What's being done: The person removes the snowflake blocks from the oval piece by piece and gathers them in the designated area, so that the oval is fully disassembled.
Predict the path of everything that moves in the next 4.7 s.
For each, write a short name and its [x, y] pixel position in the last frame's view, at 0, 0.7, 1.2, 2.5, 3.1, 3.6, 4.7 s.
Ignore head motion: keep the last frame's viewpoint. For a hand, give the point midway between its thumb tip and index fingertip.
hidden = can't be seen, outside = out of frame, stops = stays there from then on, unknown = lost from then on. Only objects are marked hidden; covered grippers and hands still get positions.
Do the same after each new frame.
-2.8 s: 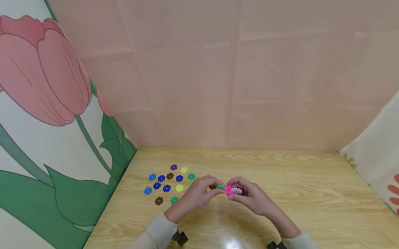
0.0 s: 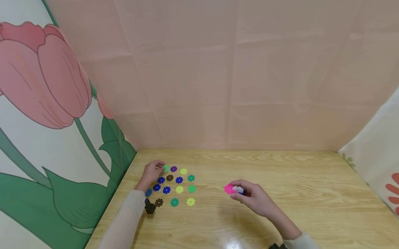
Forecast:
pink snowflake block: [229, 189] [229, 190] [226, 190] [221, 191] [221, 190] [216, 185] [200, 173]
white snowflake block: [238, 189] [237, 190] [235, 190] [230, 189] [232, 188] [234, 185] [228, 186]
left hand: [172, 166] [170, 168] [178, 163] [233, 192] [233, 191] [227, 186] [210, 174]

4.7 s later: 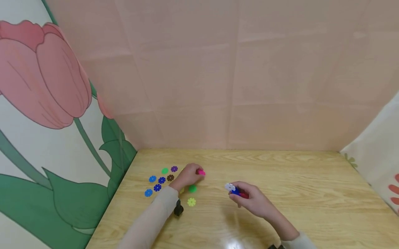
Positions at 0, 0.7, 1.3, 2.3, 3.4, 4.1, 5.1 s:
white snowflake block: [230, 187] [227, 189] [226, 189] [225, 187] [215, 182] [202, 182] [204, 183]
pink snowflake block: [244, 195] [242, 196] [241, 195] [241, 191] stops
left hand: [211, 174] [212, 170] [226, 175] [235, 190] [225, 182] [209, 180] [210, 183]

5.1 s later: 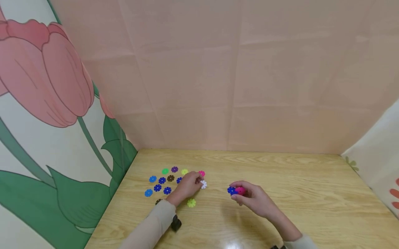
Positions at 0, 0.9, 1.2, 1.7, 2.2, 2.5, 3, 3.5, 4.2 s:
dark blue snowflake block: [231, 190] [227, 190] [228, 191] [227, 193] [223, 192] [214, 195] [208, 203] [209, 202] [208, 199]
pink snowflake block: [240, 190] [236, 189] [236, 190] [236, 193] [232, 191] [232, 186] [224, 172] [215, 170] [210, 173]
left hand: [210, 184] [230, 187] [235, 190] [237, 192] [232, 190] [224, 193] [217, 202] [217, 202] [216, 199]
right hand: [239, 192] [239, 191] [240, 193] [241, 196] [237, 194] [236, 188] [231, 173] [222, 170] [218, 173]

